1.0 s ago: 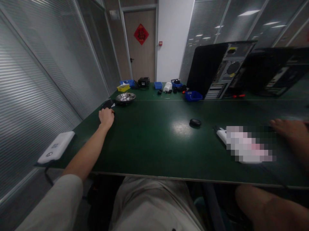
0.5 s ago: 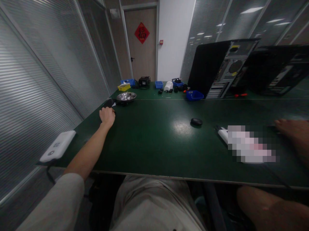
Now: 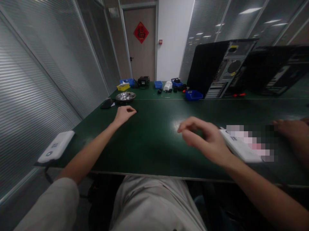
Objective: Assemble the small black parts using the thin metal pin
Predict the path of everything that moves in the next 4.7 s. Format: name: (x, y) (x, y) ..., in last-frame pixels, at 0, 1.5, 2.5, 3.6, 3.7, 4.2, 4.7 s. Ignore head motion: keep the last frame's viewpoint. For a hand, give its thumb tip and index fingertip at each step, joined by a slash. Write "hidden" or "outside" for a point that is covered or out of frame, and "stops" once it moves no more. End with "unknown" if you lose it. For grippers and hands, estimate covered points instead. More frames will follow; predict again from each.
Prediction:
small black plastic part: (134, 111) (161, 135) (160, 134) (116, 113) stops
thin metal pin with black handle: hidden (170, 136) (179, 131) stops
left hand: (136, 112)/(136, 112) (162, 138)/(164, 136) (161, 138)/(165, 136) (117, 113)/(118, 111) (117, 112)/(118, 111) (117, 112)/(119, 111) (117, 113)/(117, 113)
right hand: (184, 136)/(180, 133) (168, 137)/(169, 138) (177, 132)/(177, 133) stops

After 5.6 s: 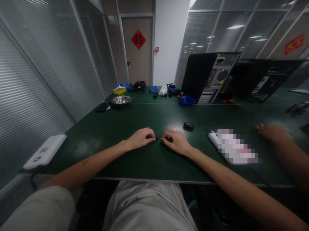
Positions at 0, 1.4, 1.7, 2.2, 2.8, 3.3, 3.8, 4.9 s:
small black plastic part: (154, 137) (152, 137) (152, 137) (152, 138) (154, 139) (155, 139) (137, 125) hidden
left hand: (156, 141)/(155, 140) (154, 141)/(156, 139) (154, 141)/(156, 139) (155, 141)/(157, 140) (156, 142)/(161, 139) (158, 143)/(161, 140) (137, 127)/(141, 124) (107, 119)/(109, 117)

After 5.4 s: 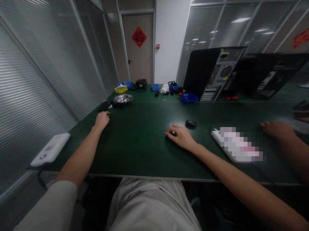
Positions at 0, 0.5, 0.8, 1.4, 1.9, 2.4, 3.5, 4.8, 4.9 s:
small black plastic part: (109, 115) (107, 115) (107, 115) (108, 115) (109, 114) hidden (132, 116) (157, 138) (157, 138)
thin metal pin with black handle: (171, 133) (171, 133) (171, 133) (171, 134) (171, 134) (171, 134) (171, 134) (167, 139) (167, 139)
left hand: (109, 116)/(110, 114) (108, 115)/(109, 114) (107, 115)/(108, 113) (106, 115)/(109, 114) (107, 116)/(109, 115) (107, 116)/(108, 116) (134, 117)/(133, 116) (159, 141)/(162, 138) (159, 141)/(162, 139)
right hand: (167, 134)/(168, 135) (167, 135)/(168, 135) (167, 135)/(168, 135) (167, 135)/(168, 135) (167, 135)/(168, 136) (167, 135)/(168, 135) (167, 136)/(168, 136) (164, 140)/(164, 139) (164, 140)/(164, 139)

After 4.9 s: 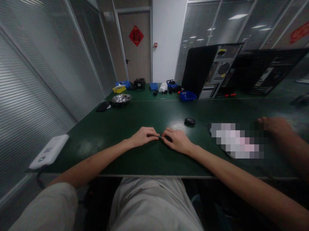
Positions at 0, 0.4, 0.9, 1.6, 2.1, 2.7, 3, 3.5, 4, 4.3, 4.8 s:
small black plastic part: (156, 137) (155, 136) (156, 136) (156, 137) (156, 136) (125, 116) (106, 116) stops
thin metal pin with black handle: (166, 137) (166, 136) (166, 137) (168, 135) (171, 132) stops
left hand: (158, 139)/(161, 137) (158, 138)/(162, 136) (159, 138)/(162, 137) (158, 139)/(165, 136) (158, 138)/(162, 137) (126, 118)/(128, 115) (106, 115)/(108, 114) stops
right hand: (163, 139)/(163, 138) (163, 137)/(164, 137) (163, 138)/(163, 138) (165, 136)/(165, 136) (167, 133)/(169, 134) stops

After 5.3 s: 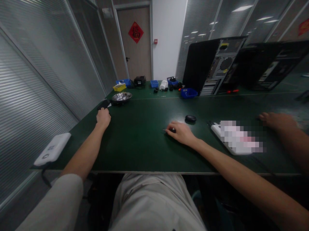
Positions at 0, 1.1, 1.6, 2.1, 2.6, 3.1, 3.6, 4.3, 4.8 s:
small black plastic part: hidden (109, 114) (157, 133) stops
left hand: (108, 114)/(109, 112) (109, 113)/(109, 113) (160, 136)/(162, 130) (159, 137)/(160, 134) (159, 136)/(161, 134) (157, 137)/(162, 133) (157, 137)/(162, 133) (158, 136)/(163, 133) (158, 135)/(163, 131)

